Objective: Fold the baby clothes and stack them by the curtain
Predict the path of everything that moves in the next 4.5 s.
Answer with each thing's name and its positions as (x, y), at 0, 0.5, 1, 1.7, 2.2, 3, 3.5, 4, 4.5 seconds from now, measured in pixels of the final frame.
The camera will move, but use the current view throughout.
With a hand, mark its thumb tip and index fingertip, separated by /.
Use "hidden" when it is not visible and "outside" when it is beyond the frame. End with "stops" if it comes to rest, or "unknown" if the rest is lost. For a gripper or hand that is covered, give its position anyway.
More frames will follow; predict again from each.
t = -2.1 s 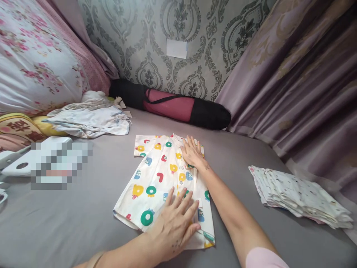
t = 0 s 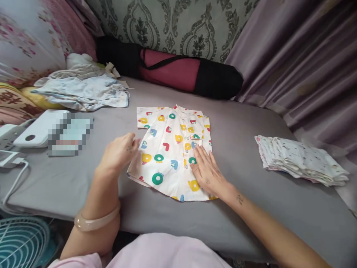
white baby shirt with colorful letter print: (173, 153) (176, 148) (178, 154) (177, 155) (184, 157) (188, 158) stops
left hand: (139, 139)/(137, 141) (142, 150)/(139, 154) (146, 153)/(140, 153) (143, 156)/(140, 155) (163, 158)/(157, 156) (170, 156)/(174, 156) (177, 177)/(180, 153) (177, 181)/(180, 155) (178, 181)/(181, 155)
right hand: (191, 166)/(192, 149) (171, 191)/(163, 171) (161, 138)/(161, 147) (142, 115)/(141, 115) (180, 105)/(178, 100) (191, 116)/(188, 111) (165, 116)/(168, 109) (173, 119)/(176, 112) (185, 114)/(190, 108)

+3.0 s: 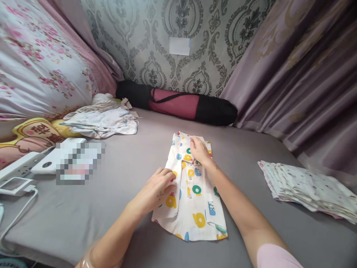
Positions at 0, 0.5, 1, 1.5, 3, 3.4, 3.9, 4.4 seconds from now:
left hand: (173, 185)/(176, 184) (180, 210)/(183, 181) (181, 214)/(183, 183) (181, 214)/(183, 183) (140, 212)/(145, 208) (137, 211)/(142, 204) (163, 238)/(169, 212) (158, 226)/(169, 220)
right hand: (193, 142)/(189, 138) (168, 142)/(171, 135) (176, 145)/(178, 138) (187, 141)/(191, 135) (156, 184)/(159, 168) (147, 214)/(150, 189) (209, 234)/(205, 200) (228, 236)/(215, 227)

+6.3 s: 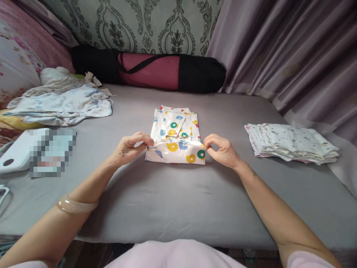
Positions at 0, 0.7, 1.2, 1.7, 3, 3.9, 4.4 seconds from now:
white baby shirt with colorful letter print: (176, 137) (175, 137) (176, 148) (176, 152) (176, 136) stops
left hand: (148, 144)/(153, 146) (170, 146)/(166, 142) (152, 181)/(159, 184) (151, 188)/(165, 183) (168, 155)/(167, 141) (161, 153)/(163, 141) (154, 147)/(158, 138)
right hand: (210, 147)/(208, 151) (187, 145)/(197, 149) (200, 186)/(197, 192) (204, 190)/(191, 180) (181, 154)/(175, 142) (169, 146)/(170, 133) (159, 140)/(166, 130)

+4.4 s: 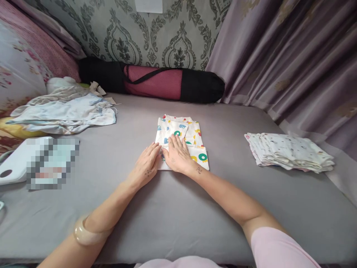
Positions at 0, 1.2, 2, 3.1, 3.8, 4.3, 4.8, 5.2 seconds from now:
white baby shirt with colorful letter print: (180, 144) (180, 144) (180, 144) (180, 144) (180, 141) (181, 139) (184, 155) (180, 151)
left hand: (160, 156)/(163, 147) (148, 150)/(152, 143) (175, 154)/(174, 144) (173, 156)/(169, 143) (176, 161)/(176, 161) (155, 156)/(163, 151) (158, 157)/(156, 155) (163, 140)/(157, 135)
right hand: (164, 149)/(170, 138) (154, 150)/(157, 138) (180, 154)/(177, 142) (191, 148)/(191, 136) (196, 163)/(187, 150) (215, 157)/(203, 159) (211, 161)/(212, 166) (201, 142)/(200, 136)

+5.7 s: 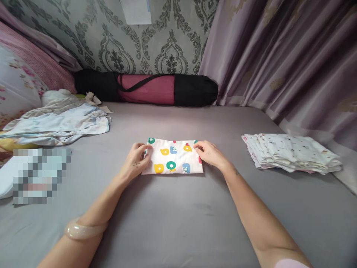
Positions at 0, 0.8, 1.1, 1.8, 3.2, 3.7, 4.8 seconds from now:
left hand: (148, 154)/(152, 149) (167, 157)/(167, 146) (164, 153)/(162, 143) (157, 153)/(153, 144) (164, 158)/(165, 147) (153, 151)/(151, 144) (152, 148)/(145, 144)
right hand: (199, 148)/(194, 148) (171, 156)/(169, 145) (177, 151)/(179, 139) (186, 151)/(190, 142) (169, 160)/(168, 147) (182, 148)/(183, 141) (193, 148)/(195, 143)

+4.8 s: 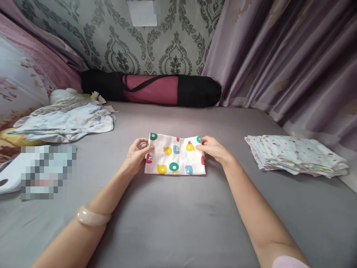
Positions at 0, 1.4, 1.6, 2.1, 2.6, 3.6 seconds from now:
left hand: (156, 147)/(149, 143) (168, 159)/(166, 146) (168, 158)/(165, 146) (167, 159)/(160, 144) (181, 148)/(178, 137) (171, 149)/(167, 140)
right hand: (196, 148)/(198, 143) (174, 155)/(173, 143) (177, 151)/(177, 140) (186, 147)/(189, 139) (188, 150)/(189, 140) (177, 152)/(174, 142)

